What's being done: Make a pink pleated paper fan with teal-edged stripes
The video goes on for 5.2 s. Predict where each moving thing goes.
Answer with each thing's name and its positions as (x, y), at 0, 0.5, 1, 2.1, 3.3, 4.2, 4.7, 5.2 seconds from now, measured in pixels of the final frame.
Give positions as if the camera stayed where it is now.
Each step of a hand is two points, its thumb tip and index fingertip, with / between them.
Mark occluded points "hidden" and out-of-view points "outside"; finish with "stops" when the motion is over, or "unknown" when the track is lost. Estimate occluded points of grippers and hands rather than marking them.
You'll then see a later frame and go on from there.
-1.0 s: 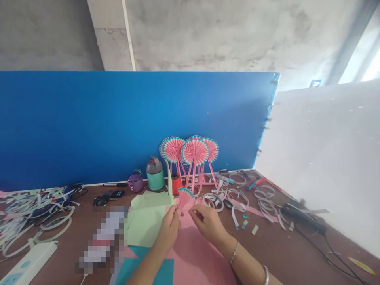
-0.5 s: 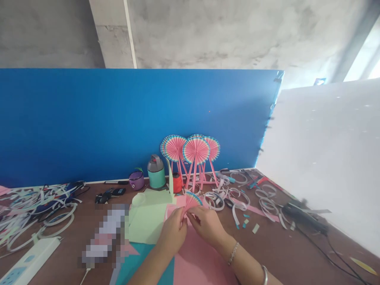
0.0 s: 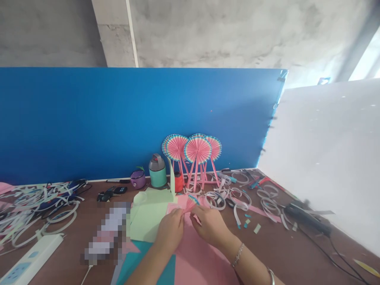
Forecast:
pink pleated paper fan piece with teal edge: (191, 203) (191, 204) (191, 204) (209, 219) (178, 205) (193, 213) (212, 242) (195, 202)
left hand: (181, 215)/(186, 216) (183, 221)/(186, 218) (186, 214)/(190, 222) (201, 225)/(199, 230) (181, 204)/(179, 210) (178, 220)/(185, 226) (193, 234)/(200, 243) (190, 210)/(188, 214)
right hand: (195, 216)/(192, 219) (194, 213)/(191, 218) (193, 212)/(190, 217) (202, 216)/(208, 218) (199, 209)/(196, 212) (196, 208)/(194, 213) (199, 211)/(203, 216) (195, 213)/(197, 218)

